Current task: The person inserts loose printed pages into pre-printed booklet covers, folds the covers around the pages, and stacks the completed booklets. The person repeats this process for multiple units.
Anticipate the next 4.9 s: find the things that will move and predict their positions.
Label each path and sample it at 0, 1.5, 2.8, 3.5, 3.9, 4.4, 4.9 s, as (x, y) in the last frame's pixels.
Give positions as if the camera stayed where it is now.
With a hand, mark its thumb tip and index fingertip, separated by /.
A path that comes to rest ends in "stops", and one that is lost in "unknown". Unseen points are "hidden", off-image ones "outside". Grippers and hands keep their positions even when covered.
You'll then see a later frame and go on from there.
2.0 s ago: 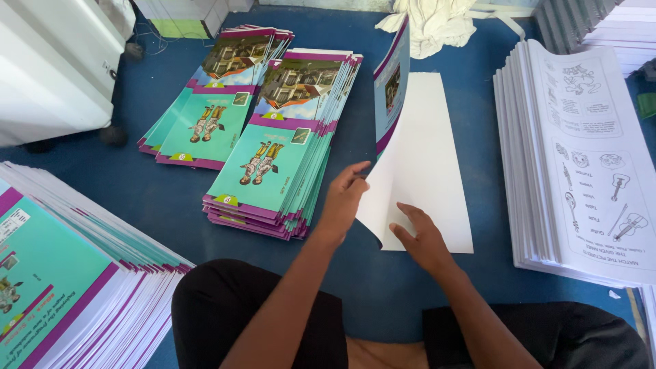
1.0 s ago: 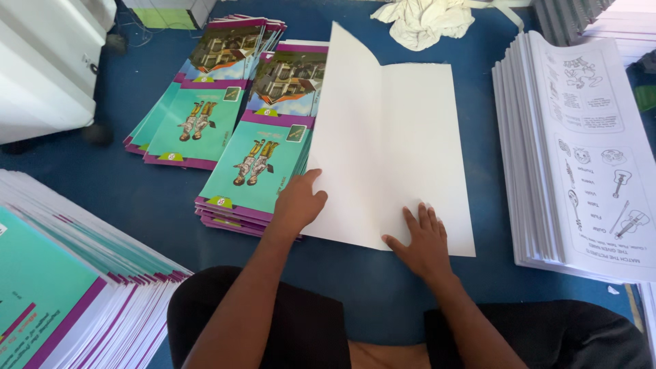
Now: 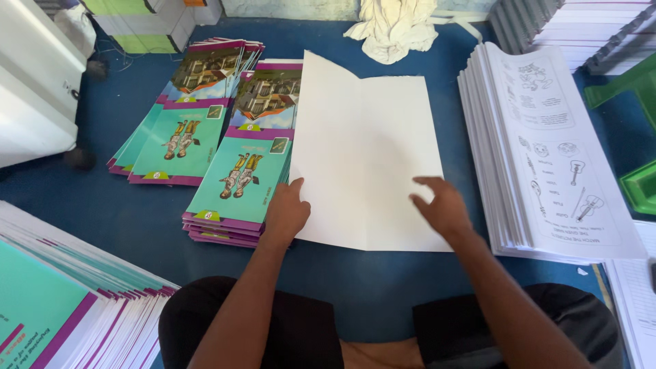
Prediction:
teal and purple booklet cover: (365, 159) (364, 155) (368, 156) (368, 155) (369, 156) (375, 155) (377, 152)
bundle of printed white pages: (548, 138) (547, 144) (525, 145) (525, 139) (517, 144) stops
left hand: (301, 203)/(299, 178) (305, 203)/(300, 178) (308, 203)/(304, 178) (311, 201)/(290, 166) (313, 202)/(291, 165) (314, 203)/(296, 166) (316, 202)/(299, 166)
right hand: (412, 198)/(416, 181) (516, 177)/(530, 164) (530, 188)/(566, 199) (542, 189)/(558, 195) (524, 188)/(561, 200) (516, 192)/(549, 198) (520, 189)/(554, 198)

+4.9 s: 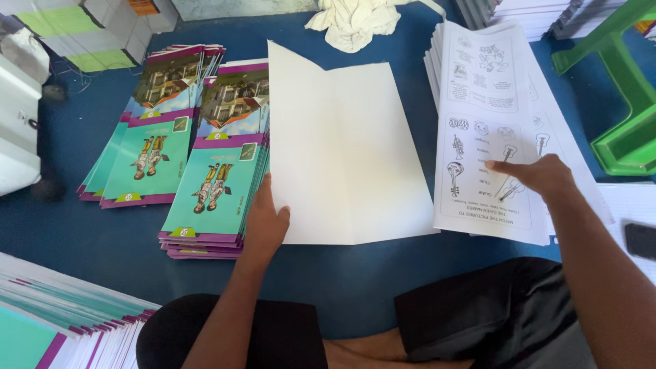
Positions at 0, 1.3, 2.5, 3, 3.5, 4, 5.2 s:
teal and purple booklet cover: (339, 152) (345, 150) (345, 150) (345, 150) (345, 150) (345, 150) (315, 152)
bundle of printed white pages: (484, 127) (488, 123) (480, 110) (481, 122) (484, 124) (452, 116) (361, 138)
left hand: (286, 207)/(265, 173) (448, 189)/(446, 190) (429, 184)/(432, 183) (431, 190)/(431, 189) (424, 199)/(416, 199) (299, 194)/(264, 171) (296, 187)/(299, 172)
right hand: (490, 172)/(525, 177) (502, 174)/(538, 175) (546, 136)/(508, 173) (508, 159)/(502, 159) (503, 167)/(505, 157) (479, 158)/(480, 147) (386, 169)/(388, 156)

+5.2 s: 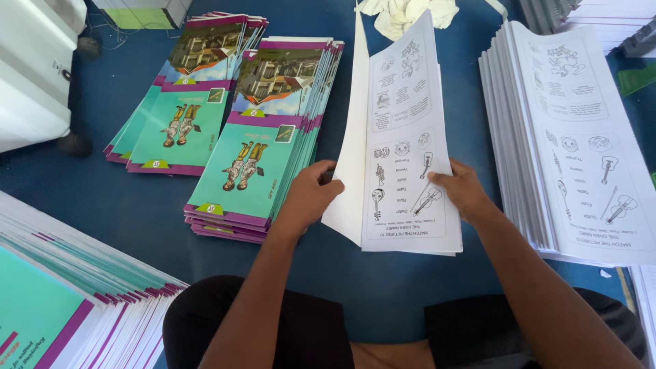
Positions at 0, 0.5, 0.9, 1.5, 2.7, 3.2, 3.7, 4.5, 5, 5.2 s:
teal and purple booklet cover: (361, 149) (358, 147) (370, 140) (403, 137) (398, 144) (395, 145) (394, 147) (400, 149) (406, 141) (406, 130)
left hand: (340, 185)/(342, 169) (343, 185)/(346, 171) (363, 166)/(372, 181) (372, 223)/(372, 199) (367, 216)/(352, 197) (359, 205)/(365, 204) (362, 208)/(361, 198) (364, 208)/(365, 200) (362, 205)/(366, 201) (359, 174)/(365, 170)
right hand: (431, 175)/(433, 161) (428, 174)/(430, 161) (427, 172)/(428, 160) (425, 176)/(426, 165) (424, 193)/(432, 189) (431, 191)/(426, 196) (442, 187)/(431, 196) (426, 183)/(421, 184) (434, 183)/(432, 172) (435, 182)/(433, 168)

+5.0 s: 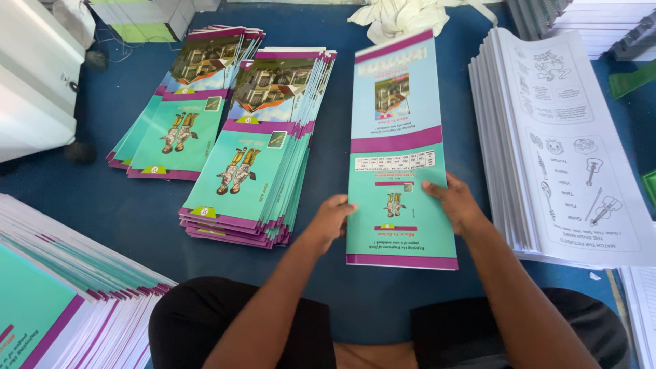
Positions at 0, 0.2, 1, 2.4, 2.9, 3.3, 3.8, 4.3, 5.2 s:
teal and purple booklet cover: (397, 144) (395, 133) (390, 126) (411, 125) (369, 85) (274, 73) (103, 100) outside outside
left hand: (354, 206)/(358, 202) (349, 175)/(356, 171) (340, 118)/(343, 106) (364, 122)/(366, 115) (306, 75)/(306, 65) (179, 69)/(184, 59) outside outside outside
right hand: (423, 184)/(422, 173) (423, 182)/(422, 169) (421, 171)/(419, 155) (450, 133)/(455, 106) (412, 185)/(407, 169) (346, 185)/(339, 156) (194, 227)/(185, 191) (31, 292)/(26, 257) (8, 326)/(11, 308)

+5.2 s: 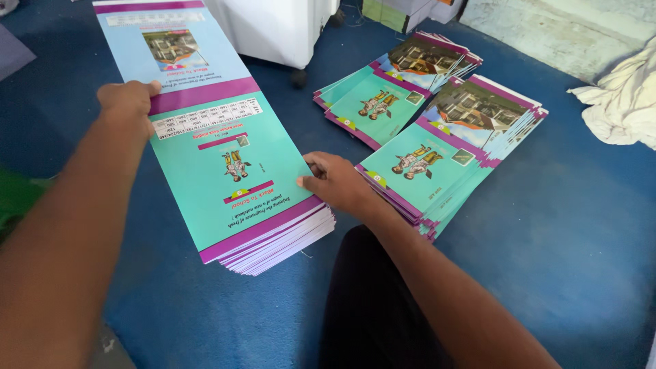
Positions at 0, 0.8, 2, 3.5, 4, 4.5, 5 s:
teal and purple booklet cover: (203, 99) (205, 111) (222, 102) stops
teal and purple booklet cover: (443, 141) (443, 141) (443, 141) (443, 141) (447, 145) (456, 135) (512, 150)
left hand: (154, 83)/(140, 87) (164, 101)/(155, 100) (201, 84)/(163, 49) (453, 210)/(443, 178) (452, 215)/(445, 181) (467, 190)/(465, 172) (519, 195)/(523, 170)
right hand: (299, 181)/(298, 170) (296, 181)/(299, 164) (334, 163)/(330, 152) (571, 306)/(568, 296) (572, 307)/(570, 299) (574, 307)/(574, 300) (575, 309)/(579, 301)

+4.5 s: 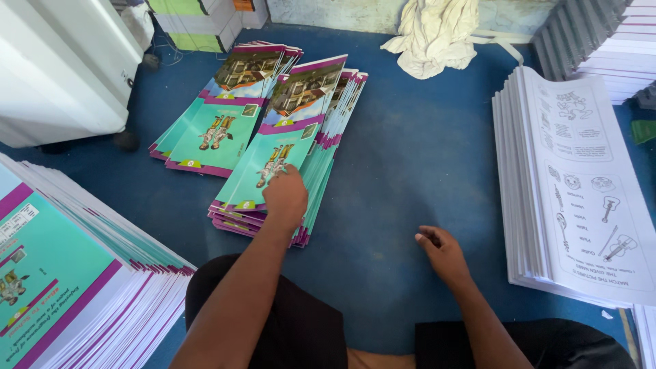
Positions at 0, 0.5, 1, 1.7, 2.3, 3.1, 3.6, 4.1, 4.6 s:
teal and purple booklet cover: (289, 129) (331, 123) (388, 120) (378, 156) (396, 162) (413, 164) (408, 156) (413, 151) (406, 156)
left hand: (294, 182)/(286, 167) (319, 171)/(313, 148) (355, 168)/(355, 146) (347, 194)/(348, 186) (362, 209)/(353, 194) (381, 238)/(373, 223) (427, 245)/(420, 212) (411, 208)/(414, 197) (370, 193)/(367, 168)
right hand: (418, 235)/(421, 227) (419, 237)/(424, 227) (421, 237)/(424, 228) (419, 235)/(415, 231) (434, 243)/(437, 232) (447, 233)/(449, 232) (462, 217)/(432, 214) (417, 235)/(417, 222) (406, 245)/(418, 227)

